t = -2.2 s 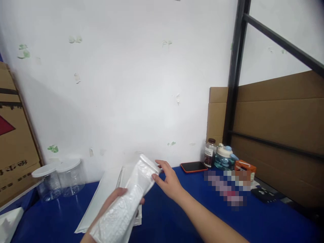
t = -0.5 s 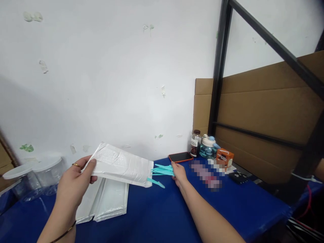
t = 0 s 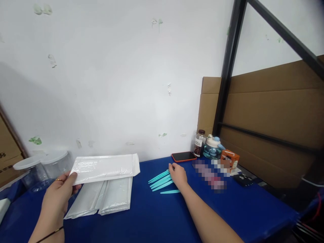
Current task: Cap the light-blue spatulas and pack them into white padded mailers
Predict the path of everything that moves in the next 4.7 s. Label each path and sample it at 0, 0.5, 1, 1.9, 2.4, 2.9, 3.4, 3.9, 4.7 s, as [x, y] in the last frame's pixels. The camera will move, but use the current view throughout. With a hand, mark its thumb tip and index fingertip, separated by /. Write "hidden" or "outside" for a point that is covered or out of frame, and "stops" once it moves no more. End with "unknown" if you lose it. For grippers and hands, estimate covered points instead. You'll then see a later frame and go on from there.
white padded mailer: [105, 168] [109, 174] [102, 159] [95, 188] [90, 190] stops
bunch of light-blue spatulas: [162, 180] [162, 186] [165, 185] [158, 182] [157, 181] [157, 180] [155, 177] stops
light-blue spatula: hidden hidden hidden hidden hidden [158, 191] [157, 197] [160, 200] [157, 215]
left hand: [78, 174]/[78, 174] [90, 177]/[78, 173] [93, 171]/[89, 165] [125, 175]/[123, 166] [129, 187]/[134, 176] [146, 189]/[148, 185] [152, 200]/[154, 197] [152, 201]/[153, 205] [150, 194]/[150, 197]
right hand: [170, 164]/[171, 172] [167, 168]/[170, 173] [184, 194]/[176, 175] [168, 191]/[166, 186] [171, 192]/[169, 186] [170, 194]/[167, 188] [168, 201]/[165, 192] [170, 200]/[166, 196] [168, 194]/[167, 194]

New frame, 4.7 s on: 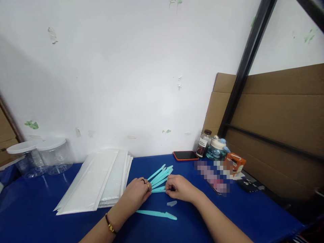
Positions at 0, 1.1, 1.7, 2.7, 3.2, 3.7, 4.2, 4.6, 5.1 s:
light-blue spatula: [158, 190] [153, 207] stops
light-blue spatula: hidden hidden [158, 191] [153, 197] stops
light-blue spatula: hidden hidden hidden hidden [157, 185] [151, 190] [153, 195] stops
light-blue spatula: hidden hidden hidden hidden hidden hidden [161, 170] [157, 181] [153, 190]
left hand: [150, 192]/[150, 195] [145, 200]/[144, 206] [149, 191]/[150, 196] [148, 193]/[149, 192] [150, 191]/[153, 185] [142, 190]/[144, 195] [146, 192]/[147, 192] [151, 181]/[152, 182] [145, 191]/[149, 189]
right hand: [169, 193]/[168, 194] [180, 196]/[178, 196] [173, 190]/[171, 192] [175, 179]/[171, 178] [171, 184]/[169, 185] [176, 184]/[174, 187] [172, 172]/[168, 172] [166, 183]/[164, 183] [172, 174]/[170, 172]

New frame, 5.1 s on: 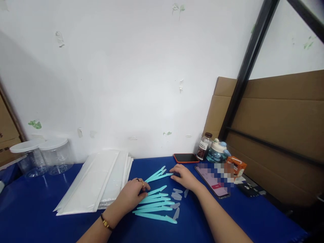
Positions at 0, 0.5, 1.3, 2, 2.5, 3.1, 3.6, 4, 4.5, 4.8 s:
light-blue spatula: [156, 217] [156, 217] [156, 217] [156, 217] [156, 217] [156, 217] [156, 205] [157, 215] stops
light-blue spatula: [160, 177] [156, 185] [153, 189] stops
light-blue spatula: hidden hidden [156, 180] [152, 185] stops
light-blue spatula: hidden hidden [157, 173] [155, 173] [153, 179] hidden hidden hidden [153, 181] [153, 178]
left hand: [146, 193]/[149, 191] [148, 184]/[151, 181] [148, 186]/[150, 181] [144, 184]/[145, 181] [145, 181]/[145, 185] [160, 198]/[158, 179] [159, 192]/[155, 175] [159, 195]/[154, 178] [146, 182]/[146, 184] [146, 179]/[147, 181]
right hand: [173, 176]/[170, 174] [169, 184]/[167, 186] [167, 179]/[166, 179] [168, 172]/[163, 168] [165, 176]/[163, 179] [170, 195]/[171, 176] [174, 186]/[170, 173] [177, 187]/[171, 174] [171, 177]/[171, 177] [171, 177]/[171, 177]

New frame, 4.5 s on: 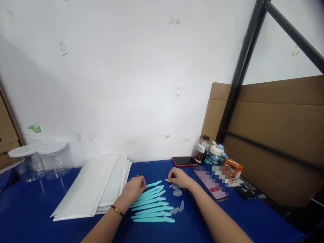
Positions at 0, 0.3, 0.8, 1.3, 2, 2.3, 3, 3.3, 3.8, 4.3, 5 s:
light-blue spatula: [151, 190] [151, 190] [151, 190] [151, 190] [153, 189] [153, 188] [153, 186] [154, 186] [152, 181] stops
light-blue spatula: [151, 185] [152, 181] [154, 177] [155, 177] [153, 178] stops
clear plastic cap: hidden hidden hidden hidden [171, 185] [168, 185] [165, 185] [162, 185] hidden hidden hidden
clear plastic cap: hidden hidden hidden hidden hidden hidden hidden hidden [177, 184] [175, 184] [164, 187]
left hand: [145, 186]/[145, 187] [145, 183]/[146, 185] [148, 180]/[149, 182] [149, 180]/[149, 183] [149, 190]/[148, 189] [149, 188]/[149, 190] [148, 186]/[148, 188] [148, 186]/[148, 189] [149, 194]/[147, 193] [146, 190]/[145, 195] [146, 188]/[145, 194]
right hand: [169, 181]/[169, 180] [169, 181]/[169, 181] [168, 176]/[167, 175] [167, 177]/[165, 177] [175, 184]/[173, 184] [172, 186]/[168, 184] [166, 186]/[164, 185] [164, 187]/[163, 186] [177, 184]/[176, 184] [178, 184]/[175, 185] [169, 186]/[168, 188]

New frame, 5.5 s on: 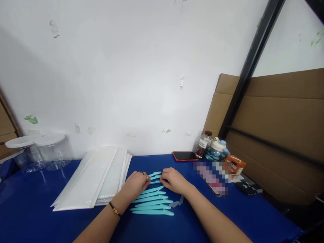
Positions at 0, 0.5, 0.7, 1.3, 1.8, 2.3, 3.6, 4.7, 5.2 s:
light-blue spatula: [154, 202] [154, 202] [154, 202] [154, 202] [154, 202] [154, 202] [154, 202] [155, 201] [151, 191]
light-blue spatula: [150, 198] [150, 198] [150, 198] [150, 198] [150, 198] [150, 198] [152, 191] [152, 183] [152, 183]
light-blue spatula: [151, 194] [151, 194] [151, 194] [151, 194] [151, 194] [151, 187] [152, 183] hidden hidden
light-blue spatula: [152, 190] [153, 189] [151, 185] [151, 183] [151, 180] [151, 180] [151, 180] hidden hidden
clear plastic cap: [178, 190] [178, 190] [178, 190] [178, 190] [178, 190] [178, 190] [178, 190] [176, 189] [167, 187]
clear plastic cap: [178, 187] [178, 187] [178, 187] [178, 187] [178, 187] [178, 187] [171, 185] hidden hidden
clear plastic cap: hidden [173, 176] [173, 175] [165, 180] hidden hidden hidden hidden hidden
clear plastic cap: [175, 183] [175, 183] [175, 183] [175, 183] [175, 183] [167, 183] hidden hidden hidden
left hand: [149, 181]/[147, 186] [148, 190]/[148, 192] [146, 186]/[147, 188] [146, 182]/[145, 189] [146, 179]/[148, 179] [148, 188]/[146, 189] [148, 192]/[147, 192] [153, 201]/[151, 198] [147, 191]/[146, 192]
right hand: [162, 181]/[162, 183] [175, 177]/[175, 176] [175, 177]/[172, 174] [169, 179]/[166, 180] [166, 177]/[163, 177] [170, 184]/[170, 185] [173, 186]/[173, 184] [178, 193]/[178, 190] [169, 189]/[169, 187]

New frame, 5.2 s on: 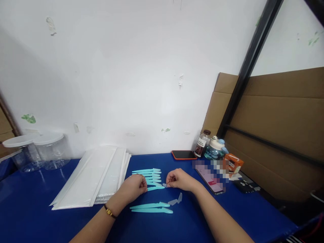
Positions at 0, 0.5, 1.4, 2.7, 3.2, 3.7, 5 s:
bunch of light-blue spatulas: hidden hidden hidden hidden hidden [154, 180] [181, 166]
light-blue spatula: [152, 210] [152, 210] [152, 210] [156, 203] [155, 200] hidden hidden
light-blue spatula: [150, 205] [150, 205] [151, 194] [154, 191] [154, 191] hidden hidden
clear plastic cap: [180, 198] [180, 198] [180, 198] [170, 202] [162, 199] hidden hidden
clear plastic cap: [173, 202] [173, 202] [165, 195] hidden hidden hidden hidden
left hand: [146, 189]/[145, 190] [147, 185]/[146, 184] [147, 194]/[146, 195] [151, 205]/[151, 205] [150, 201]/[152, 201] [148, 192]/[149, 175] [97, 174]/[83, 158]
right hand: [168, 187]/[168, 186] [170, 191]/[170, 188] [168, 199]/[167, 194] [176, 209]/[174, 203] [166, 205]/[165, 201] [173, 178]/[172, 174] [173, 168]/[170, 166]

